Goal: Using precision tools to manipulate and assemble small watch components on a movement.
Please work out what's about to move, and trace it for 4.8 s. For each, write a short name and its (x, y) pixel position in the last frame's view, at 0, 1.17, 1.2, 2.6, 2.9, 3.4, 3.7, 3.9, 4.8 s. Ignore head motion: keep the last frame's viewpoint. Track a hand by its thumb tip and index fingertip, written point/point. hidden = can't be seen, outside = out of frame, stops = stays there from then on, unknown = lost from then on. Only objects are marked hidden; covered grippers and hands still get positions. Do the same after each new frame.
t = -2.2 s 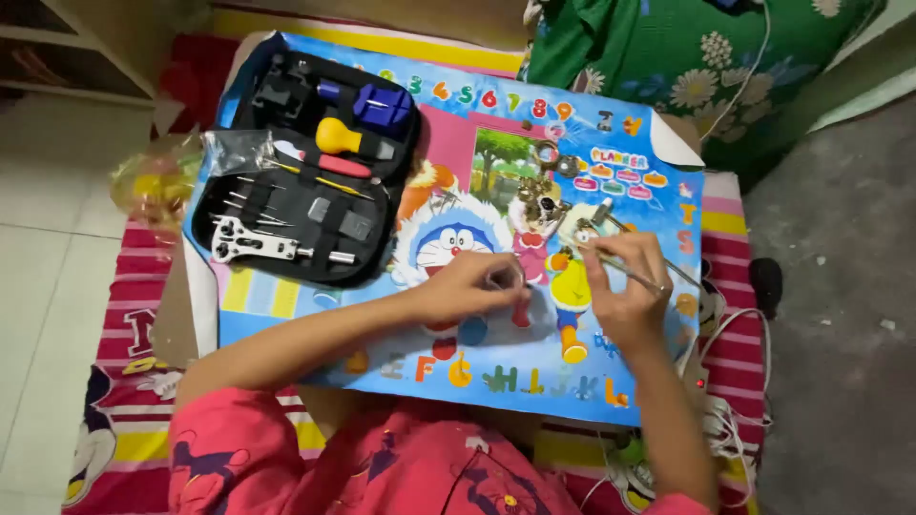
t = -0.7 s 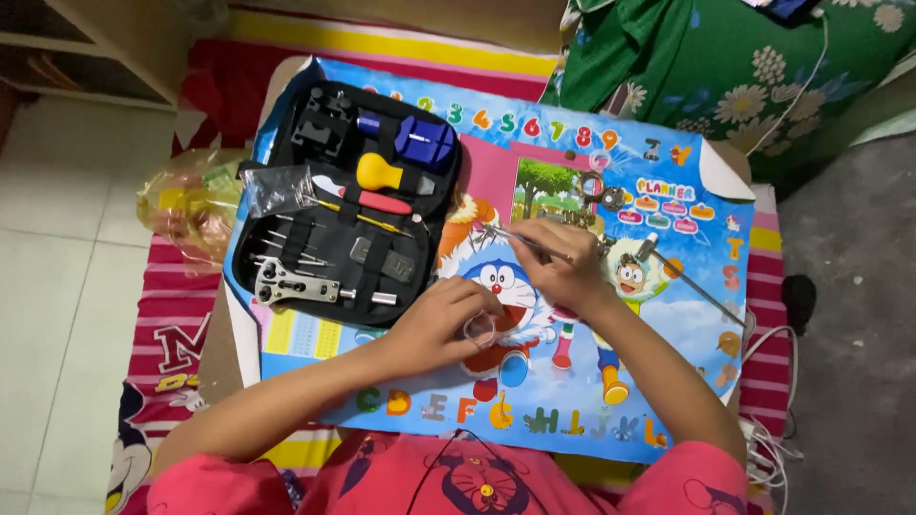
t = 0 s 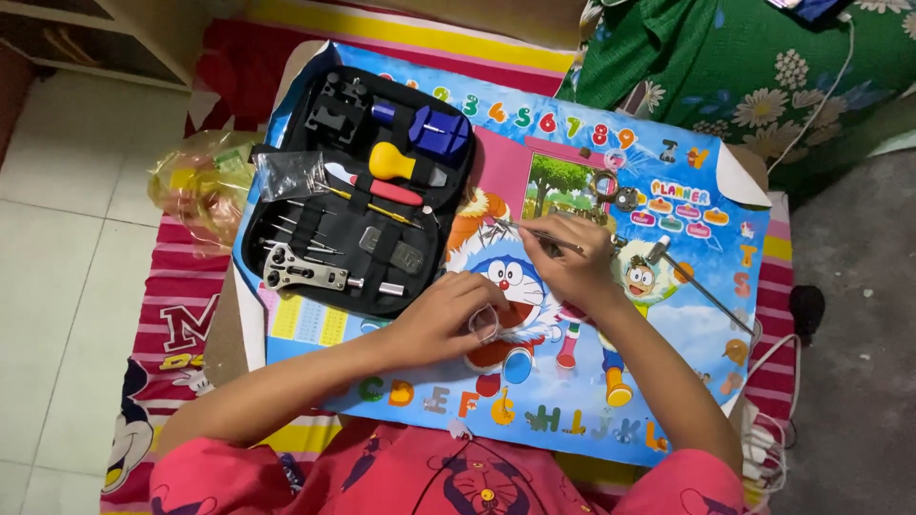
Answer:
metal tweezers: (545, 237) (564, 302) (563, 303) (532, 303) (545, 303) (596, 263) (571, 241) (567, 237) (564, 235)
small clear round container: (484, 323) (467, 303) (469, 304) (460, 310) (459, 305) (467, 310) (472, 323) (481, 334) (491, 333)
left hand: (498, 331)/(503, 312) (495, 315)/(495, 301) (495, 316)/(495, 302) (498, 326)/(494, 315) (495, 319)/(490, 313) (496, 316)/(491, 318) (496, 332)/(494, 322) (501, 346)/(492, 328) (499, 355)/(493, 325)
right hand: (520, 227)/(516, 226) (526, 296)/(517, 295) (524, 299)/(515, 298) (509, 300)/(498, 301) (513, 301)/(505, 302) (566, 257)/(558, 251) (546, 239)/(539, 224) (542, 234)/(539, 225) (541, 229)/(540, 229)

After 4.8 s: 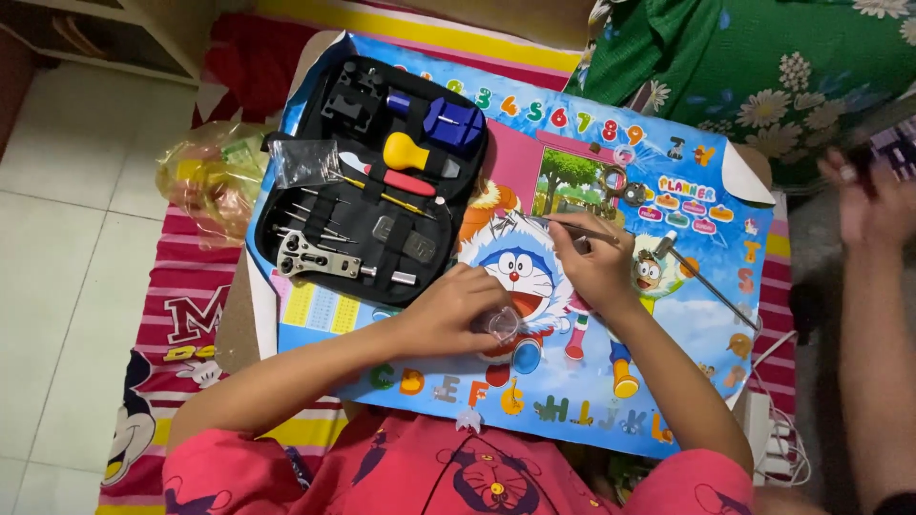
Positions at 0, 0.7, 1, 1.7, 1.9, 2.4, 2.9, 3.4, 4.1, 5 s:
metal tweezers: (572, 227) (579, 299) (570, 300) (559, 299) (568, 297) (566, 232) (559, 232) (562, 228) (592, 242) (562, 304)
small clear round container: (499, 323) (491, 302) (489, 302) (485, 303) (484, 304) (490, 312) (490, 316) (491, 318) (489, 307) (486, 307)
left hand: (507, 345)/(501, 316) (508, 321)/(503, 308) (506, 319)/(507, 307) (504, 309)/(513, 306) (502, 305)/(510, 306) (504, 317)/(512, 310) (509, 328)/(517, 314) (510, 328)/(518, 315) (507, 318)/(512, 308) (506, 315)/(514, 308)
right hand: (549, 222)/(549, 221) (546, 292)/(538, 289) (538, 297)/(531, 297) (532, 296)/(527, 299) (536, 291)/(530, 289) (545, 228)/(543, 223) (540, 228)/(541, 223) (542, 223)/(539, 223) (562, 242)/(556, 242) (537, 297)/(528, 293)

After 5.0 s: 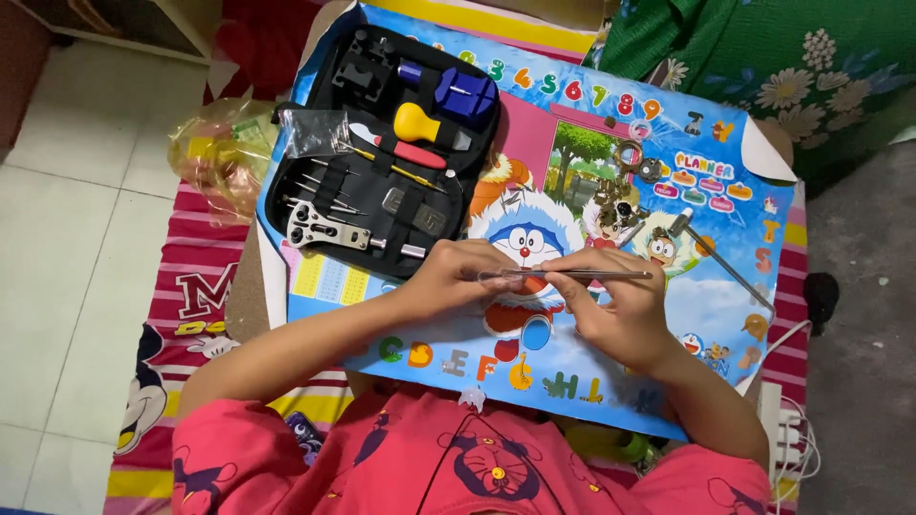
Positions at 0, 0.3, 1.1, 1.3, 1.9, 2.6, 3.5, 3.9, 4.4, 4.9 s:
metal tweezers: (575, 273) (574, 274) (563, 278) (564, 279) (560, 279) (544, 287) (568, 199) (574, 199) (567, 279) (534, 299)
left hand: (517, 286)/(525, 280) (515, 287)/(523, 281) (514, 284)/(515, 292) (513, 285)/(509, 299) (518, 290)/(520, 290) (516, 301)/(508, 308) (514, 294)/(516, 291) (515, 300)/(519, 289) stops
right hand: (550, 266)/(540, 262) (550, 268)/(541, 263) (543, 273)/(531, 270) (542, 273)/(534, 271) (542, 272)/(532, 274) (519, 286)/(516, 288) (552, 194)/(552, 191) (554, 192)/(553, 193) (534, 278)/(536, 278) (511, 291)/(521, 301)

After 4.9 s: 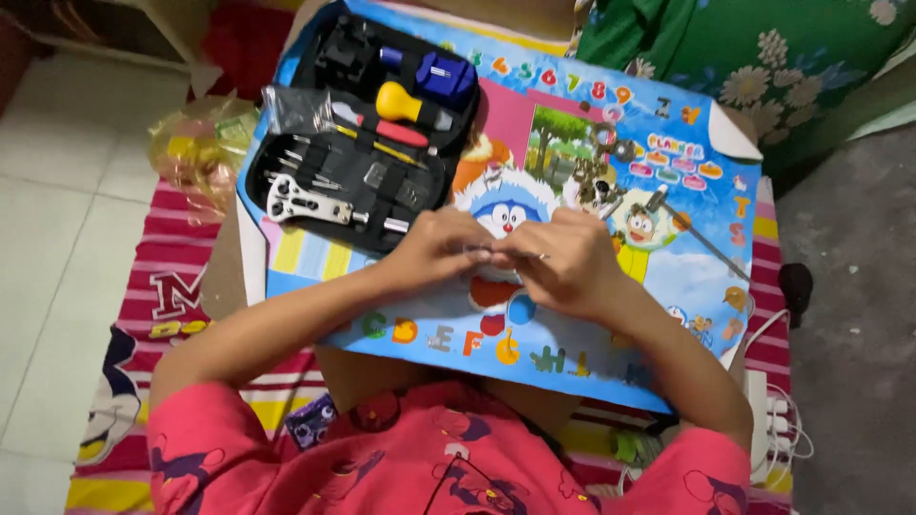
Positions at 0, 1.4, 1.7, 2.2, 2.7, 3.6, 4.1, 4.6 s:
metal tweezers: (515, 253) (563, 165) (556, 183) (595, 165) (558, 182) (558, 172) (651, 149) (615, 219)
small clear round container: (478, 252) (505, 260) (537, 263) (530, 299) (535, 263) (536, 271) (530, 251) (533, 248)
left hand: (498, 258)/(501, 250) (522, 268)/(518, 262) (560, 268)/(557, 267) (544, 305)/(541, 302) (553, 269)/(549, 265) (544, 280)/(546, 268) (544, 257)/(548, 250) (544, 264)/(551, 250)
right hand: (492, 245)/(503, 256) (540, 166)/(544, 161) (541, 177)/(544, 172) (565, 157)/(560, 164) (529, 177)/(531, 175) (538, 165)/(536, 171) (616, 143)/(609, 156) (578, 230)/(581, 225)

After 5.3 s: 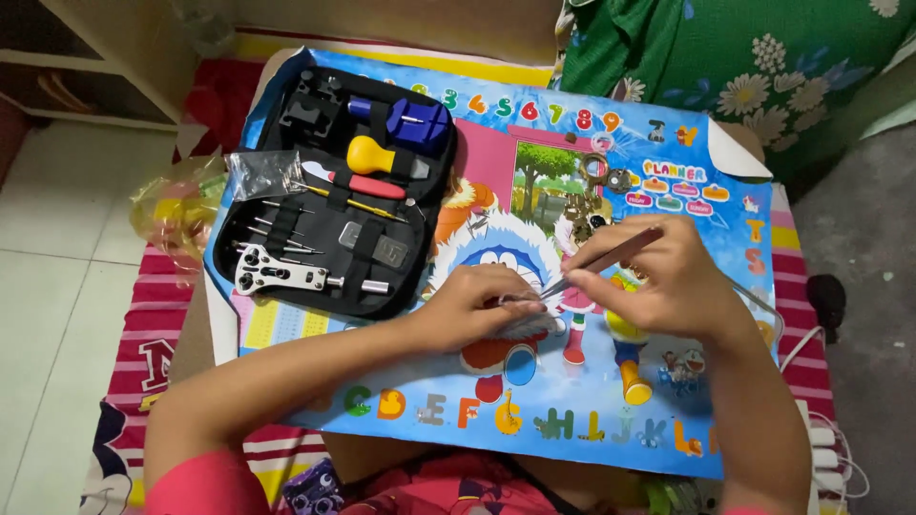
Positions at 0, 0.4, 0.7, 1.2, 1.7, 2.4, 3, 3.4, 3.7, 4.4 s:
metal tweezers: (601, 263) (567, 196) (542, 202) (538, 207) (596, 191) (584, 249) (552, 211) (540, 210) (522, 225) (591, 208)
small clear round container: (520, 305) (521, 311) (523, 319) (522, 322) (512, 298) (517, 295) (526, 328) (529, 329) (527, 328) (522, 315)
left hand: (539, 308)/(543, 308) (542, 312)/(545, 312) (542, 322)/(547, 320) (539, 326)/(544, 324) (530, 303)/(534, 301) (534, 299)/(538, 299) (543, 335)/(545, 333) (537, 335)/(540, 332) (538, 337)/(540, 332) (539, 322)/(541, 320)
right hand: (569, 271)/(573, 274) (534, 206)/(535, 203) (518, 209)/(514, 204) (518, 207)/(513, 204) (556, 200)/(555, 209) (555, 253)/(557, 271) (530, 218)/(527, 215) (515, 217)/(526, 223) (503, 224)/(518, 234) (557, 215)/(558, 234)

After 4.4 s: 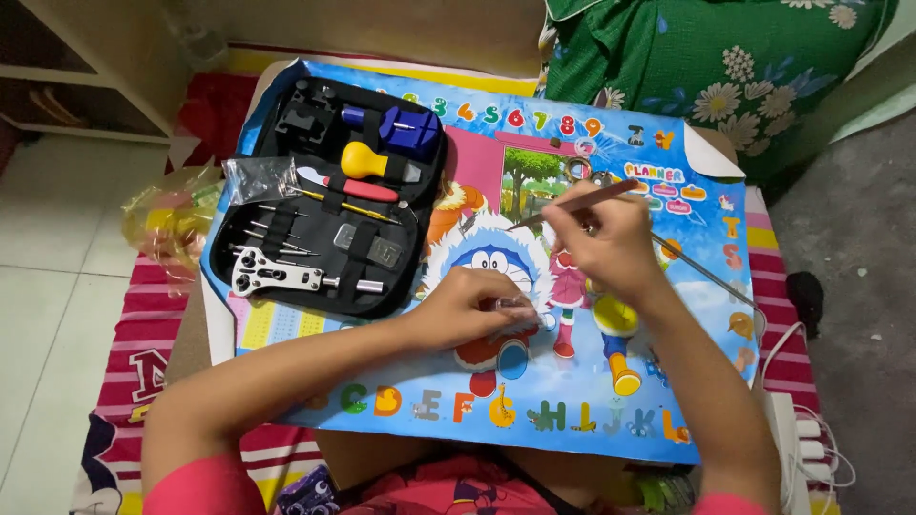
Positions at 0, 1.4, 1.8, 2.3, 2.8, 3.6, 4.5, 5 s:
metal tweezers: (575, 203) (521, 217) (511, 230) (528, 223) (512, 219) (501, 230) (576, 207) (619, 264)
small clear round container: (512, 308) (514, 328) (515, 335) (513, 339) (519, 338) (516, 338) (511, 313) (510, 301)
left hand: (529, 313)/(531, 312) (533, 341)/(535, 336) (531, 353)/(534, 344) (529, 356)/(529, 349) (533, 351)/(533, 347) (527, 350)/(525, 350) (531, 325)/(531, 323) (530, 316)/(534, 309)
right hand: (543, 211)/(545, 229) (502, 228)/(501, 219) (496, 229)/(490, 228) (504, 224)/(519, 229) (492, 222)/(515, 237) (483, 226)/(503, 241) (541, 204)/(547, 235) (576, 268)/(594, 283)

